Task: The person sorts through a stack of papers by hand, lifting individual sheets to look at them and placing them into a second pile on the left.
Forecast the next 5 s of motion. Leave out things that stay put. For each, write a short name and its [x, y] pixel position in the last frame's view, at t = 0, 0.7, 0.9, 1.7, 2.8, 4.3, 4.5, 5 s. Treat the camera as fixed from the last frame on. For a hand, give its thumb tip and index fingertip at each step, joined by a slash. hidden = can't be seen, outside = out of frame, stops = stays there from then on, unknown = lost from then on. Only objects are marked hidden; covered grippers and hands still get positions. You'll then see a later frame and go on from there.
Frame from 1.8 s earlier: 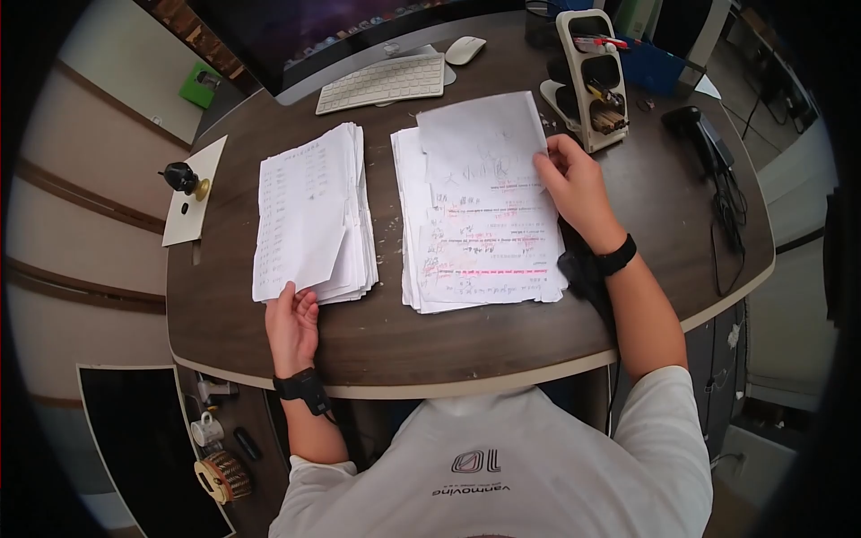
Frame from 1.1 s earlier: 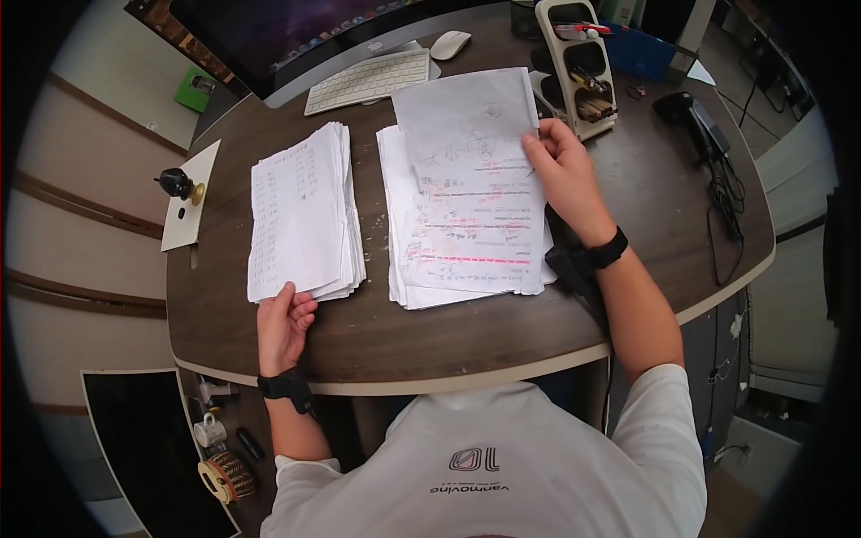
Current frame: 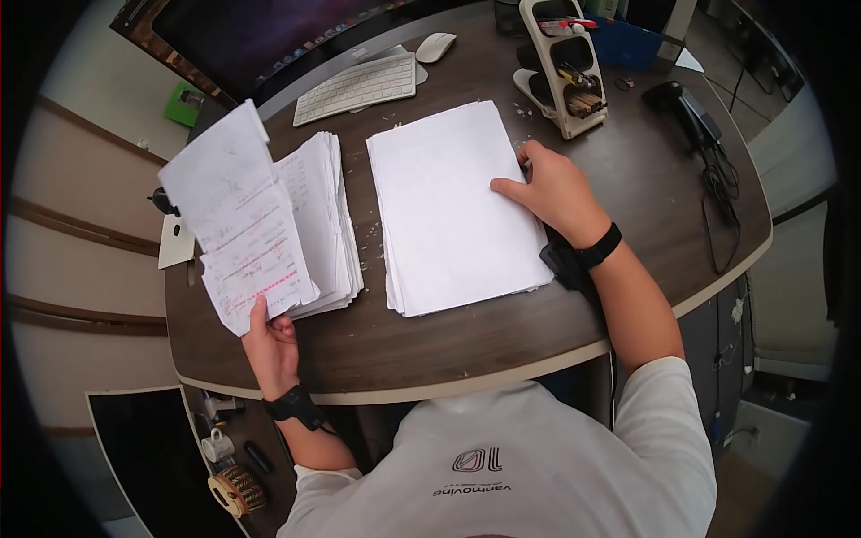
torn sheet with red markings: [242, 225] [297, 224] [297, 224] [297, 224] hidden hidden hidden hidden
blank white sheet: [455, 208] [456, 199] [446, 176] [246, 220] [300, 232] hidden hidden hidden
printed form sheet: hidden hidden hidden [458, 206] [426, 180] [294, 228] stops
sheet with faint orange writing: hidden hidden hidden hidden hidden [456, 205] [458, 202] [394, 199]
left hand: [255, 296]/[259, 289] [251, 321]/[251, 309] [309, 330]/[319, 315] [253, 298]/[270, 296] [397, 301]/[437, 304] [264, 313]/[279, 315] [311, 316]/[327, 328] [385, 304]/[408, 298]
right hand: [500, 186]/[525, 165] [507, 160]/[513, 153] [509, 140]/[507, 139] [503, 184]/[525, 168] [499, 150]/[494, 149] [510, 187]/[519, 161] [506, 169]/[515, 165] [475, 183]/[471, 171]

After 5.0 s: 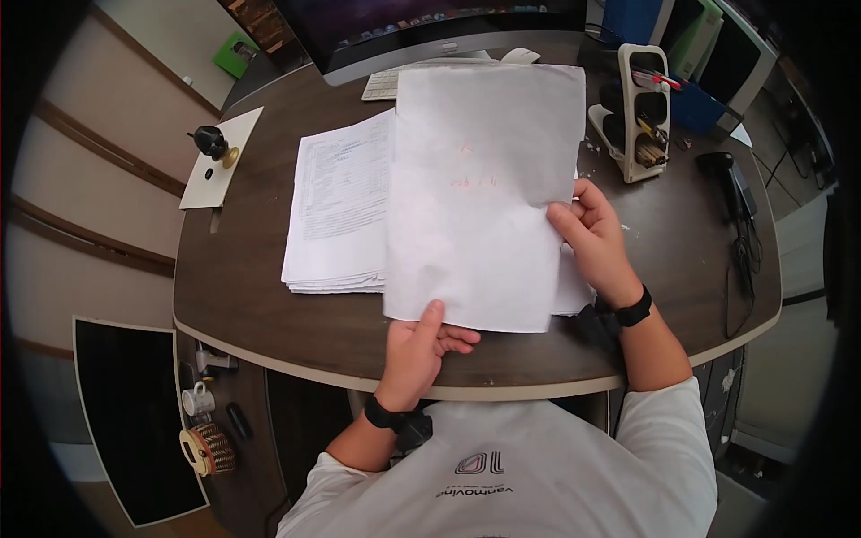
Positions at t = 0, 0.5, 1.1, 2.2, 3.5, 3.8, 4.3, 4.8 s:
sheet with faint orange writing: [479, 199] [341, 189] [333, 206] [342, 213] [345, 211] [338, 219] [350, 210] [350, 210]
sheet with brown stains: hidden [509, 234] [509, 234] [509, 234] [509, 234] [509, 234] [509, 234] [550, 185]
left hand: [438, 299]/[458, 298] [319, 264]/[332, 265] [319, 286]/[337, 295] [313, 301]/[284, 241] [319, 290]/[283, 236] [322, 302]/[287, 241] [321, 287]/[297, 235] [471, 312]/[485, 328]
right hand: [555, 204]/[551, 192] [573, 187]/[565, 184] [382, 178]/[398, 148] [362, 111]/[388, 103] [289, 150]/[327, 143] [321, 134]/[345, 126] [562, 213]/[590, 207] [610, 174]/[603, 172]

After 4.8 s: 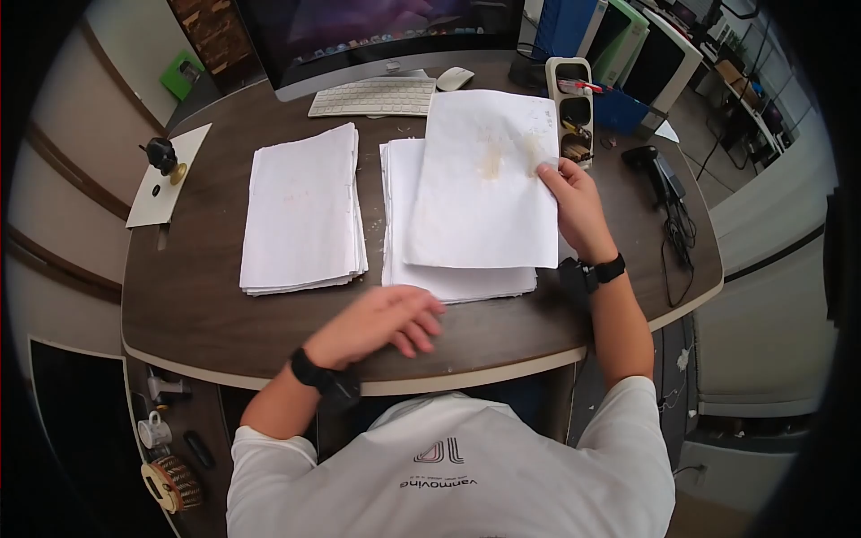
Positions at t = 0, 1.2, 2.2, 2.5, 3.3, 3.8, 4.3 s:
sheet with brown stains: [486, 180] [302, 204] [308, 202] [308, 202] hidden hidden hidden
sheet with faint orange writing: [464, 282] [464, 282] [463, 188] [391, 183] [299, 198] stops
sheet with handwritten list along margin: hidden hidden hidden [497, 216] [497, 216] [463, 216] [459, 191]
left hand: [423, 295]/[438, 313] [282, 251]/[290, 255] [455, 294]/[469, 299] [381, 273]/[397, 275] [281, 252]/[295, 260] [268, 254]/[287, 264] [430, 294]/[452, 305]
right hand: [540, 167]/[533, 167] [506, 216]/[523, 207] [526, 197]/[526, 192] [526, 201]/[519, 195] [505, 225]/[519, 197] [511, 216]/[518, 192] [521, 201]/[517, 197]

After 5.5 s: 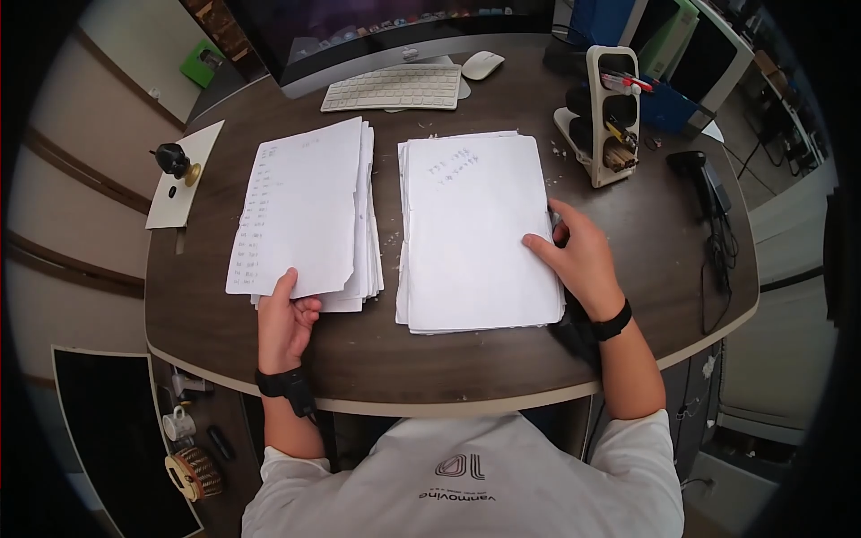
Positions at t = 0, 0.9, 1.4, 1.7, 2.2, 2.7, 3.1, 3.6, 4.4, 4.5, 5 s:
sheet with handwritten list along margin: [297, 211] [313, 220] [313, 220] [313, 220] [313, 220] [313, 220] [313, 220] hidden hidden hidden hidden
sheet with two lines of blue handwriting: [482, 231] [481, 235] [486, 235] [489, 237] [490, 235] [491, 198] [394, 193] [301, 218] [317, 220] stops
creased white sheet: hidden hidden hidden hidden hidden hidden [519, 239] [519, 239] [507, 231] [512, 230] [505, 215]
left hand: [288, 269]/[298, 265] [393, 338]/[407, 357] [431, 340]/[440, 348] [412, 336]/[422, 342] [413, 326]/[428, 333] [448, 336]/[462, 321] [370, 305]/[399, 313] [283, 284]/[296, 288] [421, 345]/[434, 362] [454, 351]/[467, 359] [470, 313]/[486, 307]
right hand: [531, 242]/[554, 205] [545, 230]/[557, 220] [547, 241]/[555, 228] [551, 242]/[556, 222] [551, 241]/[554, 226] [568, 223]/[568, 214] [573, 218]/[571, 214] [542, 236]/[560, 217] [562, 220]/[560, 216] [567, 217]/[565, 213] [569, 213]/[566, 205]

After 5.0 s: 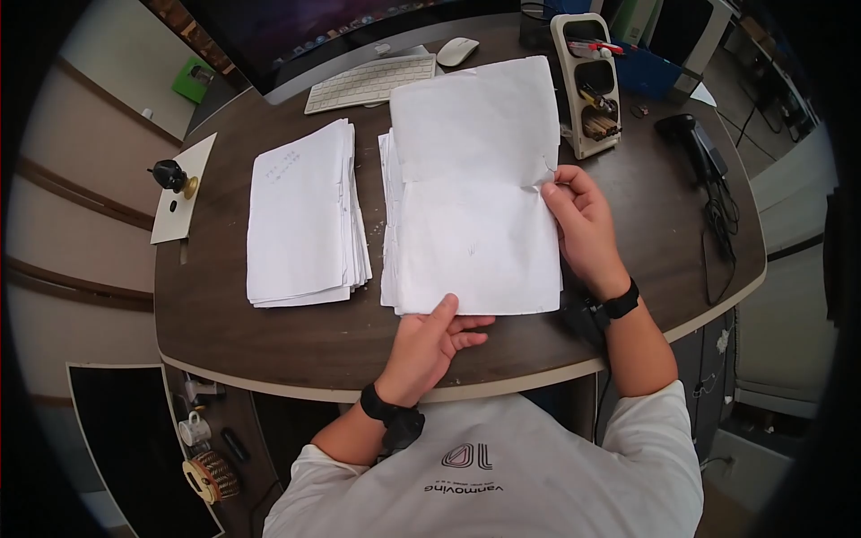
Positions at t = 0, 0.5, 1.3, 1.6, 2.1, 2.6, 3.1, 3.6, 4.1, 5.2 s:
creased white sheet: [476, 192] [259, 198] [301, 211] [301, 211] [301, 211] hidden hidden hidden hidden hidden
blank white sheet: hidden [470, 211] [476, 203] [459, 184] [228, 209] [284, 218] [301, 215] [301, 215] [301, 215] hidden
blank white sheet: hidden hidden hidden hidden [462, 212] [469, 208] [491, 199] [480, 201] [261, 210] [295, 217]
sheet with printed table: hidden hidden hidden hidden hidden hidden [417, 203] [417, 203] [417, 203] [475, 202]
left hand: [452, 294]/[471, 287] [254, 291]/[260, 281] [282, 304]/[310, 317] [443, 297]/[471, 298] [235, 284]/[249, 282] [270, 275]/[280, 276] [265, 287]/[299, 307] [443, 290]/[471, 298] [261, 289]/[273, 295] [324, 310]/[354, 322]
right hand: [545, 184]/[542, 178] [538, 191]/[543, 181] [536, 197]/[540, 196] [531, 195]/[529, 187] [520, 201]/[539, 193] [515, 212]/[533, 187] [533, 194]/[542, 193] [530, 202]/[536, 196] [525, 196]/[532, 183] [515, 171]/[522, 162]

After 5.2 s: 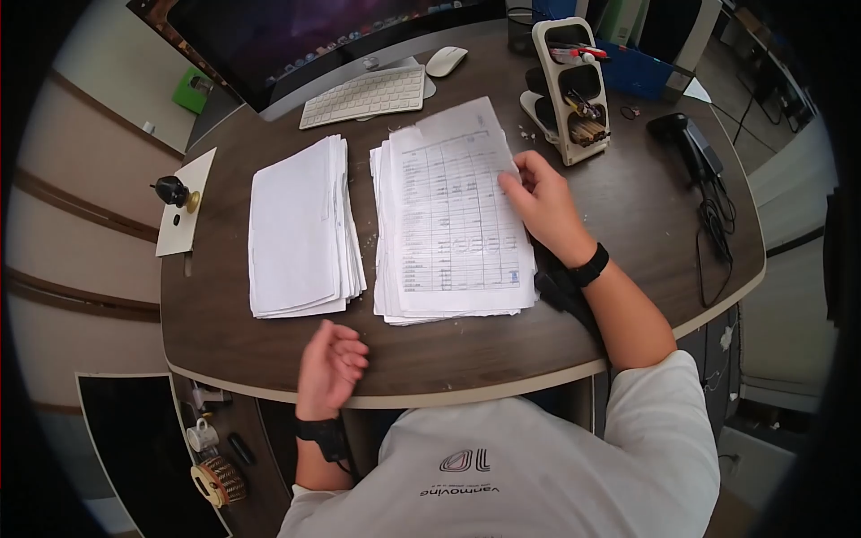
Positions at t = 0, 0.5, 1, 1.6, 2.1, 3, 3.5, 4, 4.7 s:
sheet with printed table: [460, 215] [418, 202] [285, 228] [282, 234] [290, 231] [290, 231] [290, 231] hidden hidden
blank sheet with ragged edge: hidden [517, 266] [517, 266] [446, 225] [459, 196] [441, 201] [262, 224] [282, 236] [273, 246]
blank white sheet: hidden hidden hidden hidden hidden hidden [457, 213] [456, 211] [399, 230]
left hand: [321, 321]/[350, 331] [396, 297]/[415, 289] [276, 295]/[290, 292] [270, 293]/[286, 295] [400, 340]/[423, 338] [426, 293]/[439, 284] [262, 293]/[272, 286] [272, 300]/[291, 301] [392, 332]/[398, 314]
right hand: [501, 182]/[508, 172] [512, 170]/[509, 168] [494, 204]/[514, 177] [506, 193]/[511, 174] [526, 162]/[521, 155] [510, 172]/[510, 160] [512, 182]/[525, 160] [509, 180]/[517, 150] [501, 178]/[498, 179]

